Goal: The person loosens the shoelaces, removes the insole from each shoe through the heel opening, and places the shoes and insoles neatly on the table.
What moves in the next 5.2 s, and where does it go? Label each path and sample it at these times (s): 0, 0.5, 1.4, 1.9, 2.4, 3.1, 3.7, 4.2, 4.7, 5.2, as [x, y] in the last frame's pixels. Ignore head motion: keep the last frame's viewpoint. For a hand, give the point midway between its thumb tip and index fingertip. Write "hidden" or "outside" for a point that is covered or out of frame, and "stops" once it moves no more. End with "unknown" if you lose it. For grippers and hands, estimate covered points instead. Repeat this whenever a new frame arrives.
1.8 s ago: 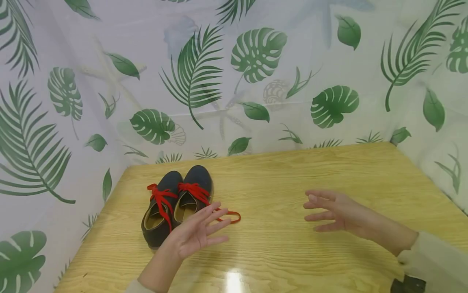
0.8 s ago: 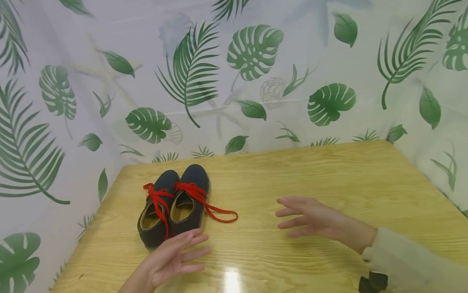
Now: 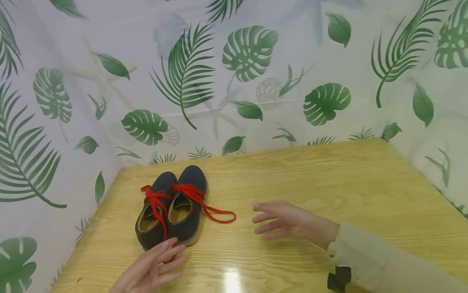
navy shoe with red laces: [187, 203] [187, 203] [187, 203] [187, 203] [186, 201] [189, 200] [191, 201] [194, 201] [203, 201] [212, 201]
red shoelace: [190, 192] [190, 192] [190, 192] [190, 192] [190, 190] [192, 188] [194, 188] [196, 187] [203, 186] [212, 185]
left hand: [185, 232] [178, 230] [178, 217] [183, 214] [185, 212] [188, 209] [193, 208] [197, 208] [205, 208] [214, 207]
right hand: [261, 201] [248, 202] [226, 203] [218, 204] [205, 202] [209, 200] [212, 201] [215, 201] [223, 201] [232, 200]

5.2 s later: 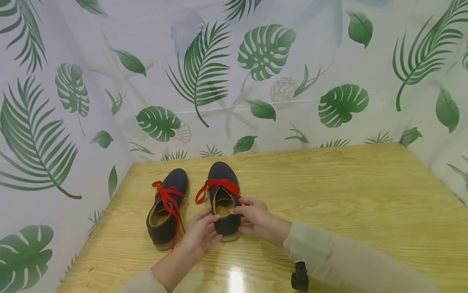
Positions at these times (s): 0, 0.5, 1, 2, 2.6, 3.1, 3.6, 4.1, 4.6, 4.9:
navy shoe with red laces: [224, 200] [233, 200] [243, 202] [257, 204] [263, 207] [271, 212] stops
red shoelace: [223, 184] [232, 185] [240, 186] [255, 188] [261, 190] [268, 195] stops
left hand: [224, 206] [233, 207] [241, 209] [255, 212] [260, 216] [265, 221] [262, 222] [265, 226] stops
right hand: [242, 200] [251, 202] [260, 204] [273, 208] [278, 211] [286, 217] [294, 203] [282, 178] [267, 178] [264, 181]

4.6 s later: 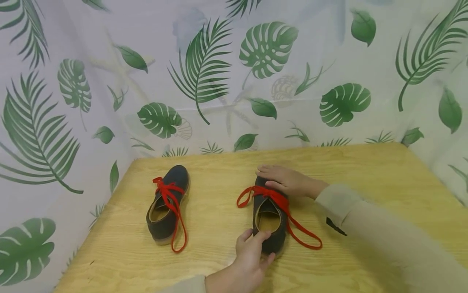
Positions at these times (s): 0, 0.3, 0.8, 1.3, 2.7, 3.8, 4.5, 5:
navy shoe with red laces: [271, 209] [271, 210] [271, 210] [272, 211] [276, 210] [281, 214] stops
red shoelace: [271, 193] [271, 193] [272, 194] [275, 196] [280, 205] [280, 211] stops
left hand: [265, 223] [265, 223] [261, 221] [258, 219] [249, 205] [247, 198] stops
right hand: [267, 176] [264, 179] [268, 178] [276, 180] [291, 183] [299, 193] [299, 201] [299, 203]

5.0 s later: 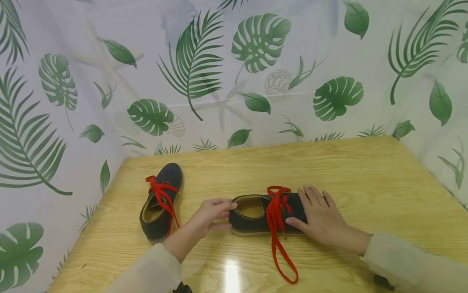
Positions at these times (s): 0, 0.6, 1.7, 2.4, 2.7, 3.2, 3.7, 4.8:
right hand: [294, 199] [295, 203] [295, 202] [296, 203] [295, 203] [297, 203] [290, 203] [280, 212]

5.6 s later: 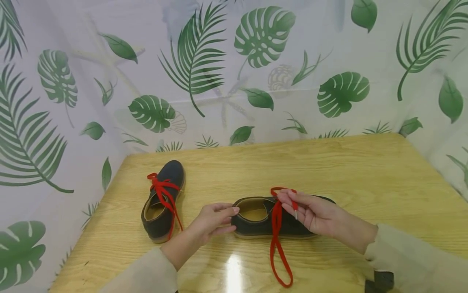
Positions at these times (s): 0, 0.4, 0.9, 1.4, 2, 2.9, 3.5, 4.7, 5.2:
red shoelace: [278, 208] [280, 205] [283, 202] [284, 200] [284, 201] [285, 201] hidden hidden [285, 204]
right hand: [289, 187] [298, 187] [316, 178] [327, 166] [343, 157] [363, 147] unknown

